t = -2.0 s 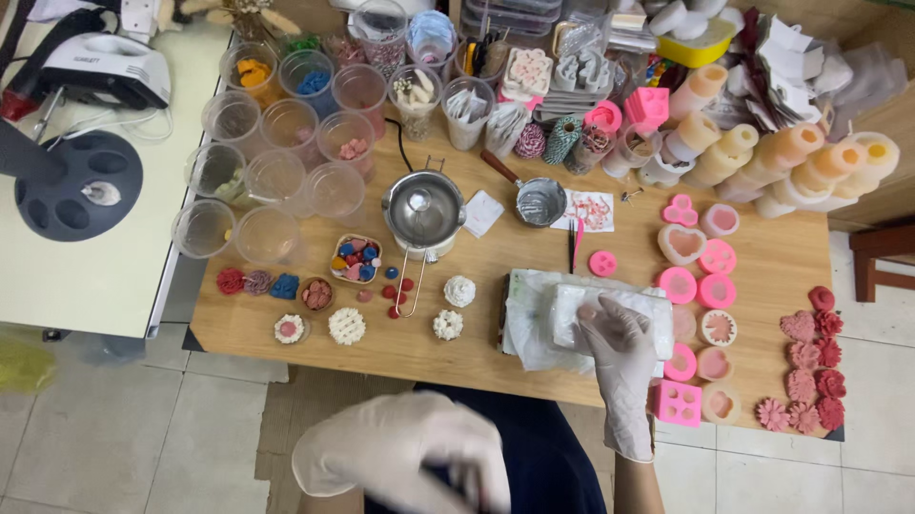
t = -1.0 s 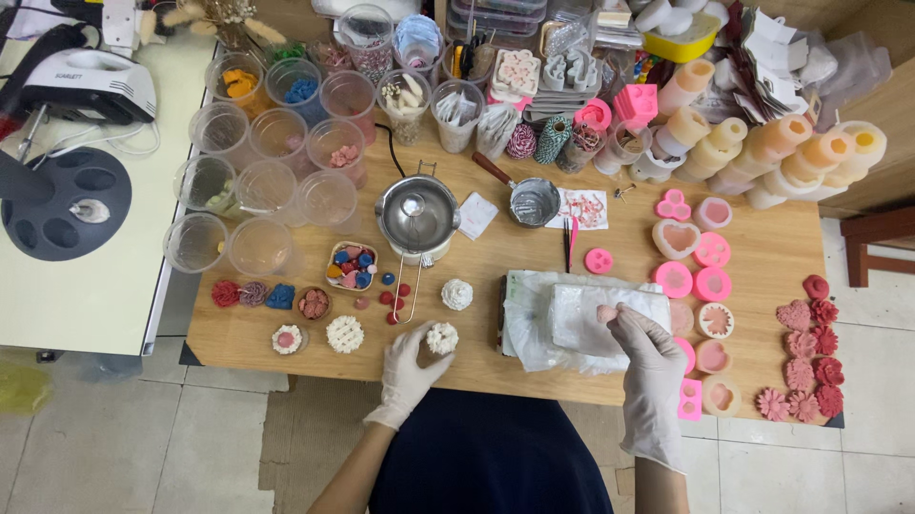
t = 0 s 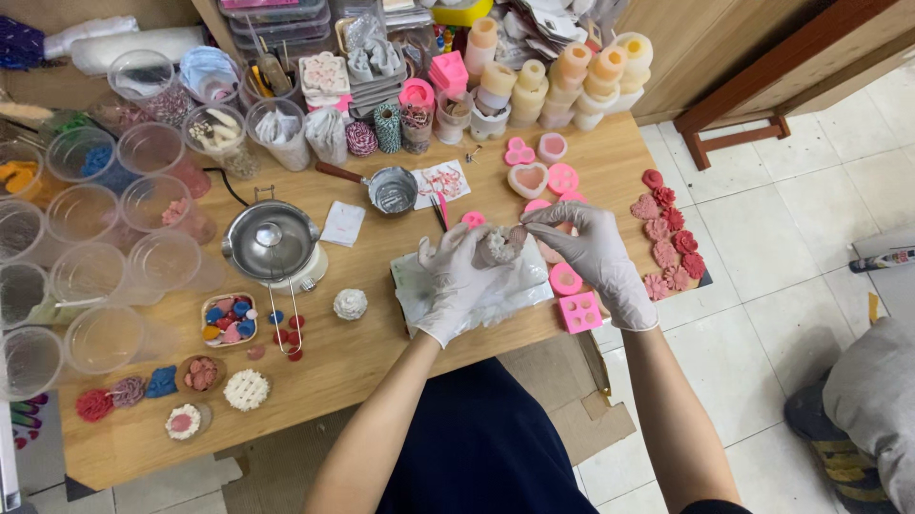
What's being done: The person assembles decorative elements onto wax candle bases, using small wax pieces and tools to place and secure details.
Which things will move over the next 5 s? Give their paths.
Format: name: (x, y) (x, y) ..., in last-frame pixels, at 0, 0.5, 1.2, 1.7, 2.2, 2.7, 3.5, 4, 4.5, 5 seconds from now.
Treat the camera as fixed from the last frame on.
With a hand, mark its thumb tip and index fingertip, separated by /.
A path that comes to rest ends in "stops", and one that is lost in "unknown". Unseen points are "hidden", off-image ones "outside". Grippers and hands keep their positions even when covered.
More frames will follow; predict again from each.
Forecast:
white whipped-top cupcake candle: (496, 248) (468, 285) (317, 381) (310, 372) (301, 377) stops
small pink wax piece: (518, 234) (534, 244) (468, 251) (454, 271) (461, 285) stops
left hand: (510, 272)/(488, 231) (478, 309)/(453, 270) (342, 392)/(305, 369) (335, 384)/(289, 367) (286, 420)/(253, 418) (231, 358)/(206, 351) (212, 332)/(209, 324) (225, 324)/(207, 315) (210, 325)/(203, 327) (180, 328)/(183, 327)
right hand: (532, 233)/(531, 221) (551, 248)/(549, 236) (479, 256)/(478, 243) (453, 270)/(458, 263) (463, 288)/(463, 279) (470, 285)/(472, 270) (471, 281)/(475, 274) (473, 287)/(471, 277) (481, 289)/(478, 278) (452, 296)/(449, 279)

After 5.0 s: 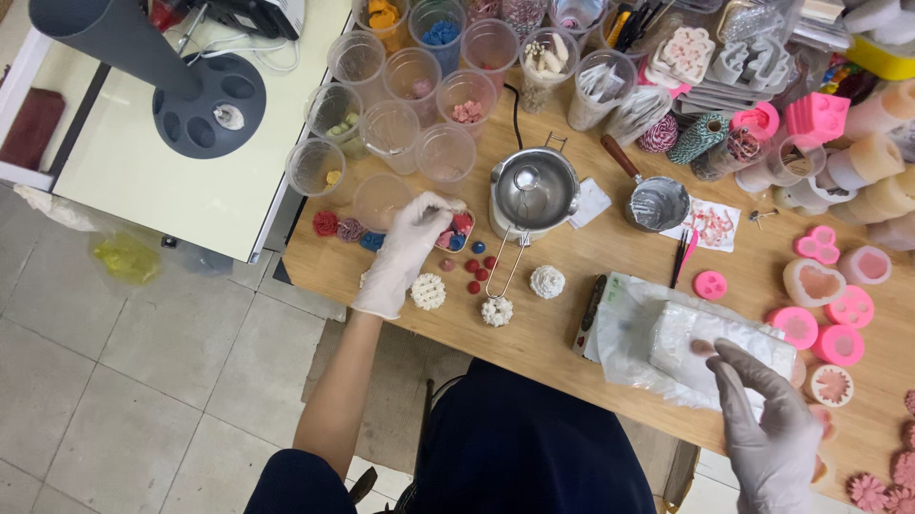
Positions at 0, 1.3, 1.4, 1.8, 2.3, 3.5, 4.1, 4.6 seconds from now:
white whipped-top cupcake candle: (496, 311) (496, 311) (496, 311) (496, 311) (496, 311) (547, 348) (719, 335) (836, 388)
red wax strawberry: hidden (603, 348) (631, 356) (661, 362) (658, 359) (823, 416) (851, 421) outside
left hand: (448, 212)/(451, 213) (394, 326)/(385, 311) (419, 333)/(392, 312) (448, 312)/(403, 296) (473, 357)/(458, 334) (544, 363)/(540, 322) (743, 377)/(736, 304) (828, 433)/(836, 357)
right hand: (714, 373)/(719, 353) (636, 349)/(620, 328) (660, 355)/(644, 337) (697, 368)/(689, 350) (688, 365)/(691, 350) (863, 440)/(862, 429) (893, 446)/(888, 429) outside

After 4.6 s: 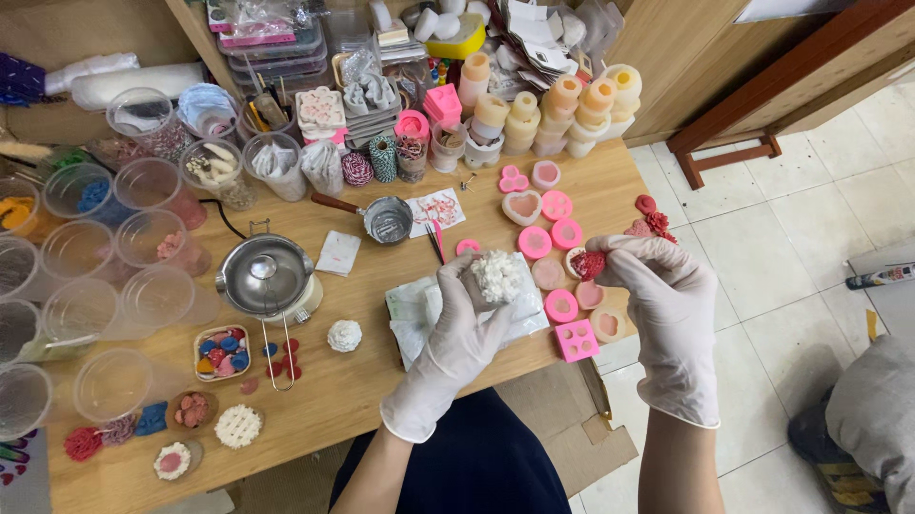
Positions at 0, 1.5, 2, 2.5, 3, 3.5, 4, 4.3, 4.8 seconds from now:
white whipped-top cupcake candle: (492, 278) (496, 278) (494, 279) (497, 282) (496, 281) (492, 284) (495, 292) (494, 320) (485, 323)
red wax strawberry: (588, 264) (531, 264) (528, 264) (529, 268) (525, 269) (519, 270) (508, 284) (501, 314) (491, 315)
left hand: (517, 306)/(483, 258) (529, 305)/(465, 260) (536, 304)/(469, 261) (540, 302)/(475, 260) (539, 302)/(476, 261) (536, 302)/(470, 264) (511, 331)/(474, 263) (473, 374)/(501, 291) (453, 363)/(498, 292)
right hand: (616, 252)/(607, 250) (557, 250)/(563, 236) (552, 252)/(563, 232) (552, 257)/(562, 238) (545, 261)/(555, 239) (538, 264)/(548, 242) (589, 243)/(593, 225) (544, 316)/(531, 269) (512, 310)/(515, 290)

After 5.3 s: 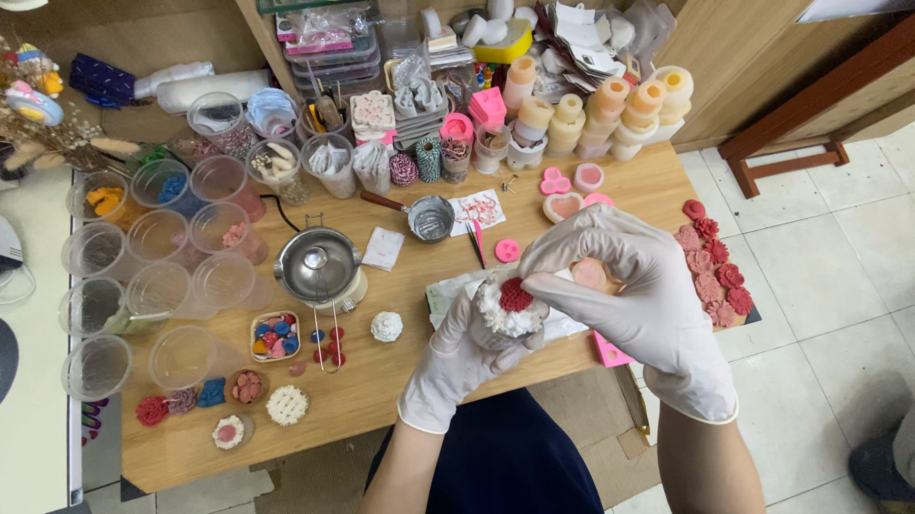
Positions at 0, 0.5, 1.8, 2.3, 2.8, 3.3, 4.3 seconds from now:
white whipped-top cupcake candle: (509, 307) (453, 303) (175, 496) (197, 475) (193, 450) stops
red wax strawberry: (515, 296) (454, 293) (170, 498) (194, 475) (190, 450) stops
left hand: (458, 293)/(521, 283) (391, 284)/(474, 310) (198, 489)/outside (213, 480)/(166, 494) (204, 479)/(143, 489) outside (313, 431)/(257, 443)
right hand: (530, 292)/(544, 280) (476, 374)/(530, 233) (524, 317)/(502, 255) (490, 313)/(468, 264) (466, 335)/(442, 278) outside (321, 468)/(305, 449)

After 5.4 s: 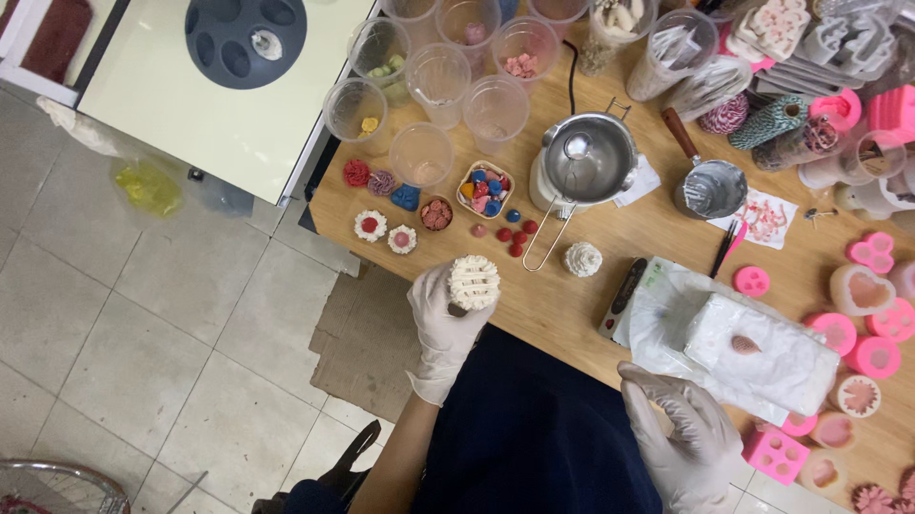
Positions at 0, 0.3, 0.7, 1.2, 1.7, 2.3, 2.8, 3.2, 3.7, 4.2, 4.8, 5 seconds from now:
white lattice-top candle: (473, 283) (533, 275) (672, 318) (699, 317) (717, 326) (723, 325) stops
small pink wax piece: (743, 344) (743, 344) (743, 344) (750, 342) (792, 334) (772, 326) (764, 325) (765, 324) (764, 324) stops
left hand: (493, 298)/(459, 264) (551, 300)/(519, 257) (696, 350)/(700, 298) (718, 354)/(722, 296) (728, 356)/(746, 300) (742, 361)/(756, 307) stops
right hand: (632, 384)/(634, 372) (671, 404)/(677, 388) (827, 428)/(842, 414) (783, 359)/(795, 347) (855, 356)/(861, 349) (834, 340)/(846, 334) (825, 341)/(838, 333) (819, 336)/(835, 332) (817, 338)/(835, 332) (812, 336)/(830, 332) (805, 334)/(827, 334) (804, 334)/(825, 333)

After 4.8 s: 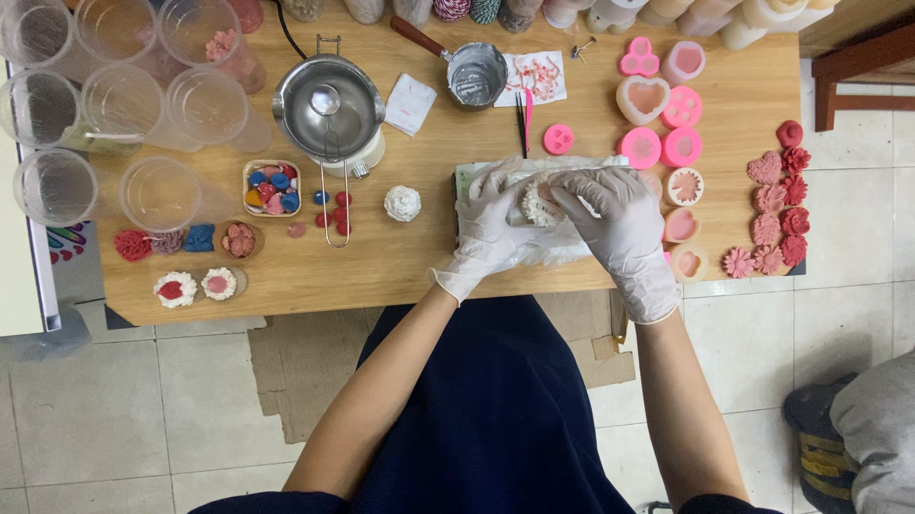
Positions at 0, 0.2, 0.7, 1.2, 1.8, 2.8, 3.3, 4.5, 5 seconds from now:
left hand: (549, 232)/(534, 179) (548, 233)/(535, 180) (549, 232)/(534, 180) (551, 233)/(536, 178) (542, 232)/(524, 185) (541, 225)/(527, 175) (535, 229)/(529, 182) (181, 315)/(176, 309) (212, 236)/(197, 238)
right hand: (557, 194)/(569, 185) (556, 194)/(567, 185) (556, 197)/(566, 186) (572, 186)/(581, 164) (651, 210)/(637, 196) (579, 222)/(602, 171) (582, 237)/(601, 193) (641, 201)/(630, 176) (638, 207)/(621, 188)

